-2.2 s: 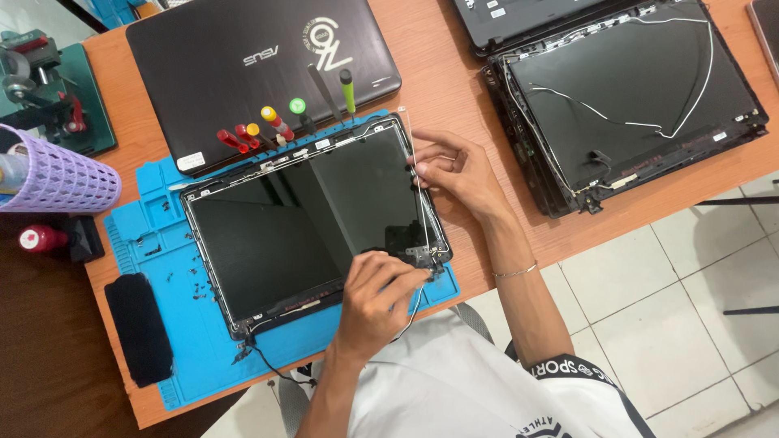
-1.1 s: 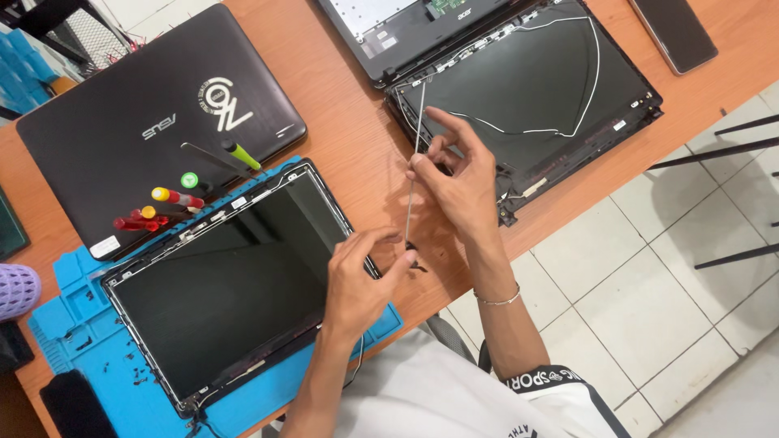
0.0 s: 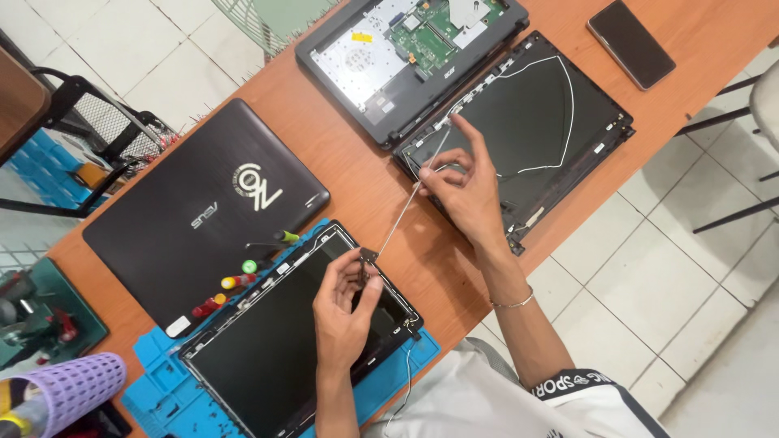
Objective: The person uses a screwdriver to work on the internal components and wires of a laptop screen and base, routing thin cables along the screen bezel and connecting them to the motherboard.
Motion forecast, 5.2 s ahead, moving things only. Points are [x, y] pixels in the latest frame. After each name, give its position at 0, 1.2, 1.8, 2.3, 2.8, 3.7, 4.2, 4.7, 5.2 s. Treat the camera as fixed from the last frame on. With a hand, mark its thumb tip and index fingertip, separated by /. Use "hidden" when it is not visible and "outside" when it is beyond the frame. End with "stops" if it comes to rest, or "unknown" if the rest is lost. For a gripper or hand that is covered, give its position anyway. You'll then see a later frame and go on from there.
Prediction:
long metal hinge bracket: [411, 195] [505, 152] [485, 124] [460, 99] [420, 64] [406, 44] [407, 39] stops
left hand: [376, 278]/[366, 253] [473, 184]/[466, 181] [445, 143]/[439, 149] [410, 104]/[404, 111] [364, 66]/[357, 64] [350, 51]/[345, 52] [356, 53]/[345, 52] [349, 53]/[349, 59] [359, 105]/[351, 104]
right hand: [424, 171]/[453, 118] [566, 98]/[577, 63] [556, 40]/[555, 21] outside outside outside outside outside outside

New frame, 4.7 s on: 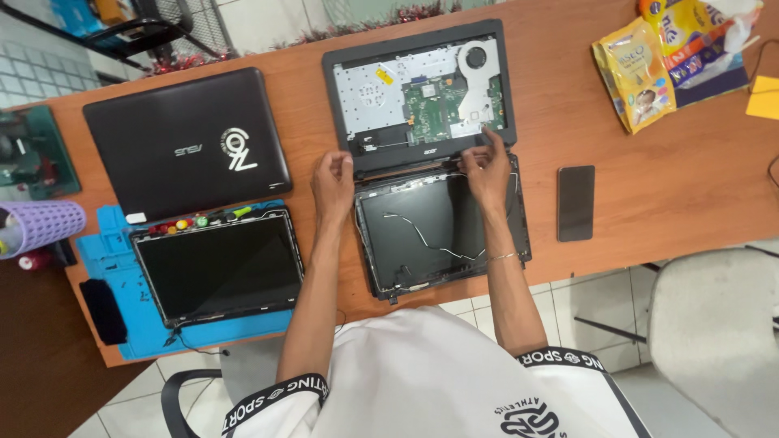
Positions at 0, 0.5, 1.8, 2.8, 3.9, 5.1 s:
left hand: [347, 157]/[348, 156] [334, 193]/[333, 182] [315, 191]/[320, 199] [162, 356]/[157, 350] [185, 321]/[177, 316] [184, 330]/[178, 327]
right hand: [465, 149]/[484, 122] [463, 152]/[480, 134] [434, 161]/[433, 162] [237, 279]/[235, 271] [186, 299]/[176, 288] [163, 248]/[154, 239]

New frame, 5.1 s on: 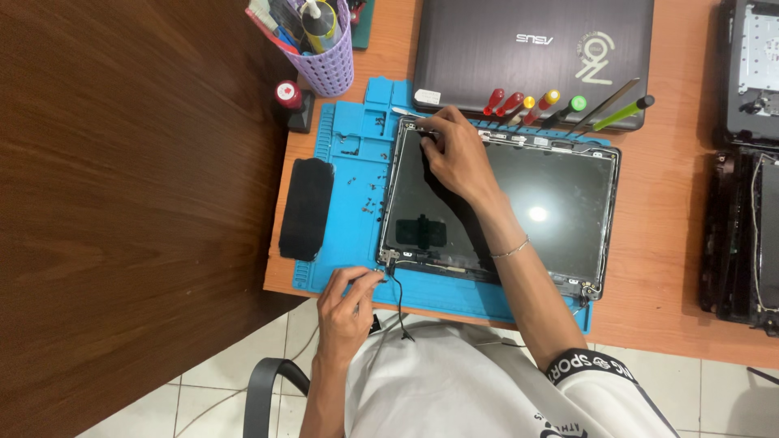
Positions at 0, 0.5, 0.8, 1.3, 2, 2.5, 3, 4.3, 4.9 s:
long metal hinge bracket: [393, 195] [395, 191] [415, 197] [512, 212] [568, 184] [719, 163] outside outside outside
left hand: [373, 281]/[379, 272] [369, 282]/[373, 273] [356, 271]/[360, 259] [422, 242]/[423, 217] [495, 188]/[499, 150] [648, 126]/[637, 76] outside outside outside
right hand: [425, 142]/[418, 125] [435, 138]/[428, 121] [477, 156]/[478, 141] [613, 197]/[611, 201] [663, 202]/[664, 200] outside outside outside outside

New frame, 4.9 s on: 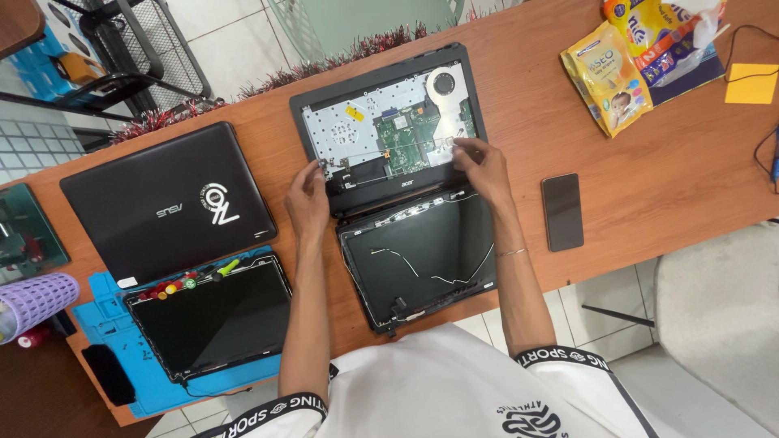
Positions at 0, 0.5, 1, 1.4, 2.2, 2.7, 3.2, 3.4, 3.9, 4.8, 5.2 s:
open Acer laptop base: [389, 129] [389, 129] [389, 129] [389, 129] [390, 127] [390, 127] [384, 109] stops
left hand: [318, 175]/[316, 163] [326, 174]/[323, 163] [329, 179]/[327, 167] [328, 179]/[326, 169] [327, 193]/[316, 182] [326, 195]/[318, 181] [304, 212]/[307, 218] [293, 235]/[299, 246] [208, 338]/[216, 341] [152, 359]/[149, 354] [156, 362]/[154, 354]
right hand: [456, 150]/[454, 141] [458, 155]/[454, 136] [461, 151]/[454, 131] [464, 150]/[460, 132] [483, 141]/[485, 121] [483, 143]/[489, 121] [455, 173]/[457, 166] [413, 203]/[416, 204] [296, 295]/[295, 290] [269, 290]/[271, 279] [279, 293]/[274, 281]

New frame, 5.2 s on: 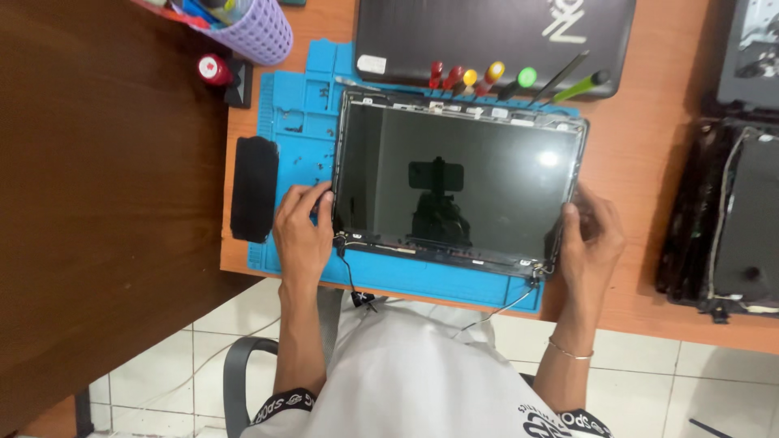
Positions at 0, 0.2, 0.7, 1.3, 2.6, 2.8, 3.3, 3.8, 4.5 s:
left hand: [327, 194]/[327, 183] [319, 205]/[324, 190] [331, 237]/[332, 221] [355, 257]/[349, 240] [345, 245]/[348, 236] [346, 244]/[349, 236] [350, 243]/[348, 236] [347, 244]/[346, 238] [348, 251]/[344, 246]
right hand: [568, 207]/[577, 184] [568, 218]/[582, 194] [558, 221]/[574, 201] [400, 246]/[400, 226] [391, 247]/[388, 241] [391, 247]/[388, 241] [392, 247]/[390, 244] [390, 251]/[389, 246] [384, 246]/[388, 243]

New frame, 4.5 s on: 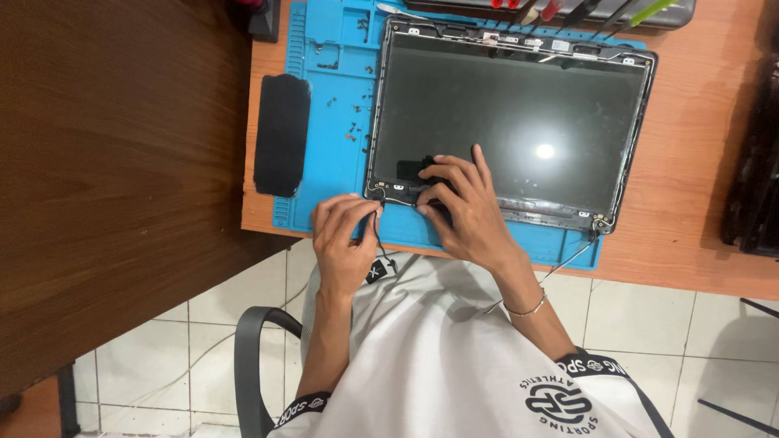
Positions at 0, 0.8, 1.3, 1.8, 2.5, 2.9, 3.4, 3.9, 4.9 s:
thin black cable: [379, 240] [378, 242] [386, 235] [389, 235] [393, 234] [397, 232] [399, 231] [407, 233] [409, 244]
left hand: [379, 212]/[376, 205] [372, 211]/[372, 201] [363, 207]/[369, 197] [363, 209]/[370, 197] [361, 209]/[370, 195] [360, 206]/[366, 195] [359, 203]/[361, 190] [385, 194]/[374, 179] [390, 172]/[386, 168]
right hand: [420, 207]/[426, 203] [391, 200]/[396, 194] [392, 200]/[394, 195] [392, 198]/[393, 190] [393, 193]/[388, 179] [393, 194]/[390, 183] [392, 193]/[392, 184] [399, 199]/[399, 189] [416, 176]/[417, 149]

